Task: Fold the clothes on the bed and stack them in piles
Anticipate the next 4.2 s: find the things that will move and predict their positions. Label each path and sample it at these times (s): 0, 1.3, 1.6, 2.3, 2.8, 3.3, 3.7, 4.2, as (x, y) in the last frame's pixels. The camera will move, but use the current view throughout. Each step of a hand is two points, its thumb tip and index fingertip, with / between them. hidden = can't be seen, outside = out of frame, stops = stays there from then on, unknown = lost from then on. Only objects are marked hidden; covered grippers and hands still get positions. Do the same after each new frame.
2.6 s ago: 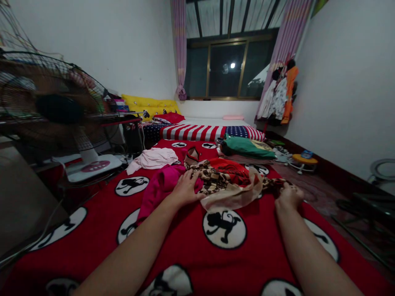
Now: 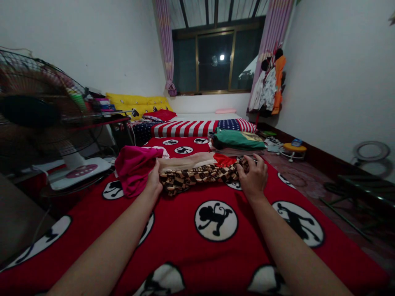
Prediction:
brown and beige checkered dress: (201, 173) (216, 176) (207, 175) (211, 193) (198, 169) (198, 172) (203, 167) (206, 174)
left hand: (160, 157)/(167, 163) (190, 179)/(187, 179) (179, 182)/(183, 169) (175, 184)/(180, 177) (173, 138)/(169, 133) (189, 198)/(181, 190) (174, 173)/(171, 171) (159, 169)/(154, 165)
right hand: (240, 165)/(244, 157) (256, 164)/(252, 160) (238, 169)/(241, 160) (257, 156)/(255, 150) (226, 141)/(231, 129) (222, 182)/(224, 175) (240, 160)/(238, 162) (252, 166)/(257, 164)

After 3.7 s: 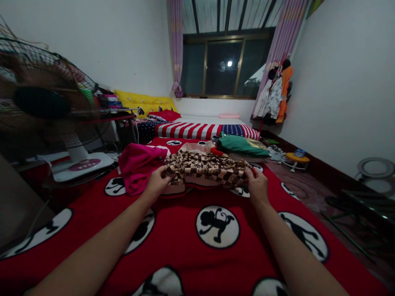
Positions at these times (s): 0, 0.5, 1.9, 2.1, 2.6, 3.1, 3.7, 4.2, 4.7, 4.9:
brown and beige checkered dress: (207, 170) (209, 178) (203, 198) (203, 196) (205, 196) (211, 196) stops
left hand: (178, 174)/(175, 172) (163, 169)/(158, 165) (180, 182)/(181, 181) (186, 203)/(190, 193) (181, 202)/(180, 204) (209, 190)/(207, 180) (209, 190)/(207, 179) (210, 190)/(208, 179) (211, 189)/(210, 179) (209, 186)/(207, 177)
right hand: (245, 167)/(242, 168) (256, 173)/(262, 172) (235, 187)/(235, 185) (235, 194)/(235, 187) (239, 198)/(237, 199) (246, 184)/(250, 184) (273, 175)/(272, 171) (250, 168)/(248, 164) (226, 156)/(228, 153) (234, 158)/(237, 152)

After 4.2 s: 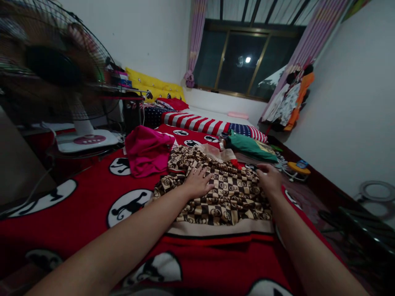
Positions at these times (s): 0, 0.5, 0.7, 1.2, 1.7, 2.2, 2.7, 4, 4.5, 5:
left hand: (214, 185)/(212, 174) (215, 184)/(215, 175) (214, 181)/(212, 172) (213, 183)/(211, 174) (213, 183)/(211, 174) (212, 183)/(211, 174) (213, 183)/(211, 174) (199, 177)/(201, 174) (160, 187)/(175, 180) (161, 189)/(166, 187)
right hand: (258, 170)/(256, 167) (234, 155)/(235, 151) (242, 158)/(245, 153) (265, 179)/(271, 183) (246, 171)/(247, 174) (227, 176)/(229, 175) unknown

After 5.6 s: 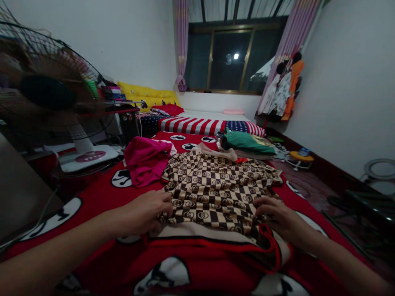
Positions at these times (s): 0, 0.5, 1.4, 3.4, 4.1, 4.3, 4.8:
brown and beige checkered dress: (216, 197) (217, 209) (216, 205) (211, 210) (211, 210) (211, 210) (207, 207)
magenta garment: (147, 159) (147, 159) (147, 159) (148, 153) (147, 161) (139, 153) (155, 149)
left hand: (158, 227)/(169, 219) (146, 242)/(154, 242) (213, 158)/(212, 157) (164, 160)/(169, 156) (153, 160)/(153, 155) (144, 157)/(146, 151) (178, 165)/(173, 168)
right hand: (261, 220)/(256, 219) (271, 234)/(271, 235) (239, 158)/(240, 159) (235, 173)/(235, 172) stops

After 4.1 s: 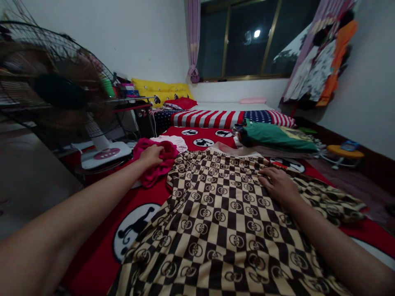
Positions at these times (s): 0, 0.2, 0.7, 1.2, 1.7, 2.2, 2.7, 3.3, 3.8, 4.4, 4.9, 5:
brown and beige checkered dress: (227, 217) (227, 217) (222, 213) (218, 214) (223, 207) (228, 207) (235, 203) (234, 205) (239, 213) (236, 209) stops
magenta garment: (154, 160) (146, 151) (159, 148) stops
left hand: (161, 158)/(161, 152) (152, 155)/(154, 149) (186, 165)/(181, 168) (163, 161)/(164, 154) (213, 150)/(207, 151) (226, 154)/(224, 144) (236, 163)/(229, 149) (225, 161)/(219, 152) stops
right hand: (259, 176)/(258, 174) (260, 176)/(258, 174) (260, 176)/(258, 174) (260, 176)/(258, 174) (260, 176)/(258, 173) (258, 174)/(258, 166) (267, 168)/(272, 161) (273, 160)/(273, 159) (323, 212)/(352, 235) (358, 260)/(335, 230) (378, 255)/(386, 275) (363, 227)/(391, 255)

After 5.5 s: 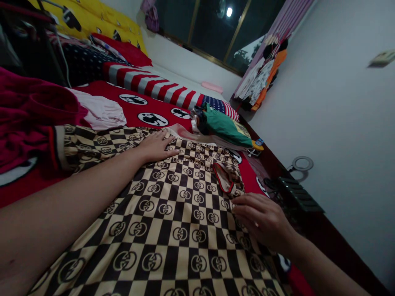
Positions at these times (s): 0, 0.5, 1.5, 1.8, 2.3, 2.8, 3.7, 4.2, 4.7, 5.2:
brown and beige checkered dress: (176, 201) (176, 201) (182, 201) (165, 201) (165, 201) (137, 220) (128, 228) (129, 295) (197, 236) (187, 208)
left hand: (179, 151)/(174, 137) (179, 151)/(173, 137) (179, 151)/(173, 137) (180, 151)/(175, 137) (151, 104)/(155, 115) (74, 159)/(69, 165) (56, 234)/(35, 231) (94, 233)/(72, 223) (185, 229)/(177, 221) (177, 170)/(180, 167)
right hand: (241, 210)/(235, 209) (230, 182)/(231, 186) (261, 187)/(267, 179) (207, 166)/(206, 156) (189, 160)/(191, 149) (177, 149)/(176, 146) (81, 142)/(101, 141) (124, 117)/(123, 121) (197, 150)/(197, 151) (197, 161)/(200, 149)

